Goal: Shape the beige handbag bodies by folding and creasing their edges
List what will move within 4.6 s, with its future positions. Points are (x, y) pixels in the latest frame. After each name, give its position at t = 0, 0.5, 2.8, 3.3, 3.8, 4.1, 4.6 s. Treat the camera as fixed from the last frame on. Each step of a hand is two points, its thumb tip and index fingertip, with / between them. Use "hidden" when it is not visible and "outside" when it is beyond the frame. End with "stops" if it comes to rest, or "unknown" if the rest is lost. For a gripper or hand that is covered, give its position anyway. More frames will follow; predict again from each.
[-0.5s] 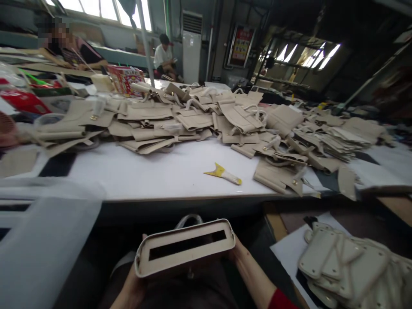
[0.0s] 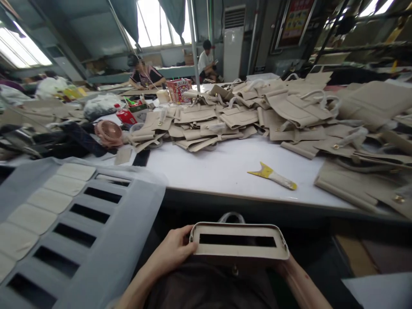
cream slotted oblong frame: (238, 240) (239, 241) (231, 241) (230, 240) (229, 238) (234, 240) (238, 241)
left hand: (195, 246)/(203, 230) (189, 240)/(200, 221) unknown

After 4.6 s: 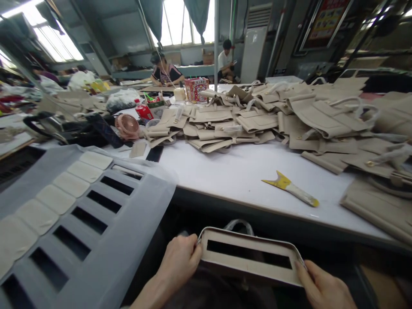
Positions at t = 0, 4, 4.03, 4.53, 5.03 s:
beige handbag body: (248, 273) (203, 261) stops
cream slotted oblong frame: (249, 255) (241, 246) stops
right hand: (297, 264)/(300, 285) (97, 277)/(108, 279) (97, 277)/(108, 280) (95, 281)/(103, 290) (71, 293)/(137, 229)

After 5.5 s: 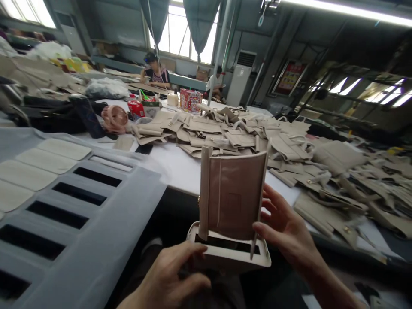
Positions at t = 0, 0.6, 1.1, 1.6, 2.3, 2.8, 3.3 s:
beige handbag body: (229, 262) (223, 256) (212, 261) (216, 260) (223, 258) (223, 261) (224, 266)
beige bag lining with flat oblong base: (233, 196) (238, 221) (224, 237) (225, 239) (233, 238) stops
left hand: (205, 279)/(205, 246) (205, 226)/(206, 218) (186, 226)/(198, 223) (186, 227)/(198, 222) stops
right hand: (254, 221)/(259, 185) (259, 241)/(254, 210) (250, 252)/(232, 228) (246, 259)/(234, 242) (212, 249)/(201, 241) (205, 246)/(195, 242) (207, 246)/(197, 242)

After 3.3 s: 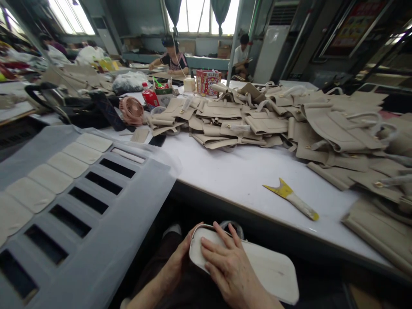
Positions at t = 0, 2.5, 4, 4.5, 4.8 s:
beige handbag body: (235, 276) (247, 280) (259, 272) (241, 267) (235, 262)
beige bag lining with flat oblong base: (245, 264) (255, 263) (248, 262) (236, 257) (232, 256)
left hand: (189, 234)/(201, 225) (238, 266)/(263, 267) (276, 291)/(297, 292) (277, 289)/(288, 291) (276, 292)/(286, 288)
right hand: (208, 263)/(197, 254) (299, 265)/(289, 272) unknown

